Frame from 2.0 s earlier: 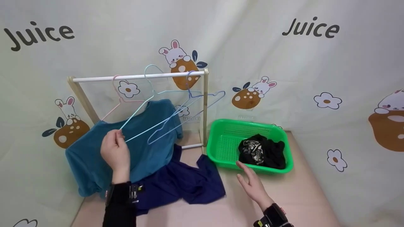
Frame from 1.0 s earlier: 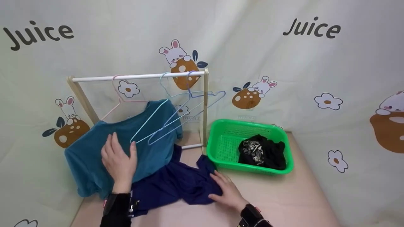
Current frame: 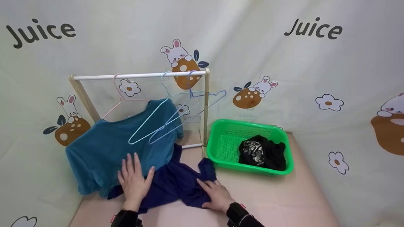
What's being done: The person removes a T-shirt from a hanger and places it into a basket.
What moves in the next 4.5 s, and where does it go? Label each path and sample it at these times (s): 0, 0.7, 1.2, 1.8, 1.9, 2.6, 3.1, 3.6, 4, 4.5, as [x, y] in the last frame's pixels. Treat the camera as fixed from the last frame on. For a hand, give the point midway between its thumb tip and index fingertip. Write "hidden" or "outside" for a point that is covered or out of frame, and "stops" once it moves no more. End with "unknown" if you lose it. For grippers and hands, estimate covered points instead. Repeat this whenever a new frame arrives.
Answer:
navy blue T-shirt: [175, 183] [173, 185] [185, 169] [231, 115] [237, 109] [240, 144] [242, 140] stops
left hand: [143, 162] [143, 165] [140, 167] [140, 170] [140, 170] [133, 167] [125, 153] [122, 136] [123, 124] [123, 114]
right hand: [197, 194] [203, 176] [205, 144] [253, 90] [263, 83] [254, 130] [249, 148] [247, 156] [245, 161] unknown

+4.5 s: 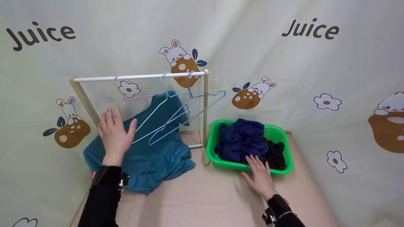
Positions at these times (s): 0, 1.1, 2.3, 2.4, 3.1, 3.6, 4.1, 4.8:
teal T-shirt: [141, 150] [149, 150] [147, 158] [146, 161] [149, 171] [157, 174] [168, 175] [179, 179]
pink hanger: [131, 109] [136, 110] [138, 133] [138, 136] [142, 159] [156, 169] [170, 174] [183, 174]
left hand: [123, 115] [125, 103] [129, 129] [130, 133] [137, 155] [151, 167] [167, 172] [180, 171]

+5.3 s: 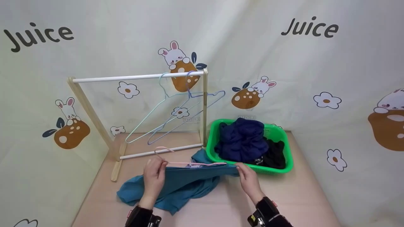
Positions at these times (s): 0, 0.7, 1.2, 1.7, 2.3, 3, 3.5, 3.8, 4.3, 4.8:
pink hanger: [174, 165] [185, 167] [189, 170] [197, 165] [217, 161] [218, 158] [214, 159] [210, 158] [184, 140] [147, 125]
left hand: [165, 164] [177, 162] [184, 162] [178, 162] [168, 162] [170, 160] [169, 165] [162, 162] [136, 157] [109, 155]
right hand: [233, 169] [226, 164] [223, 173] [233, 169] [253, 167] [254, 167] [249, 166] [248, 161] [250, 159] [248, 162]

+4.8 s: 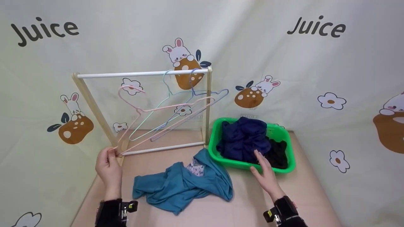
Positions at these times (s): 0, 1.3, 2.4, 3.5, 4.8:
teal T-shirt: [184, 185] [184, 185] [184, 185] [184, 185] [195, 170]
pink hanger: [150, 122] [106, 120] [136, 105] [137, 110] [137, 110]
left hand: [112, 150] [82, 163] [97, 135] [100, 149] [139, 161]
right hand: [250, 161] [248, 164] [225, 171] [198, 187] [216, 158]

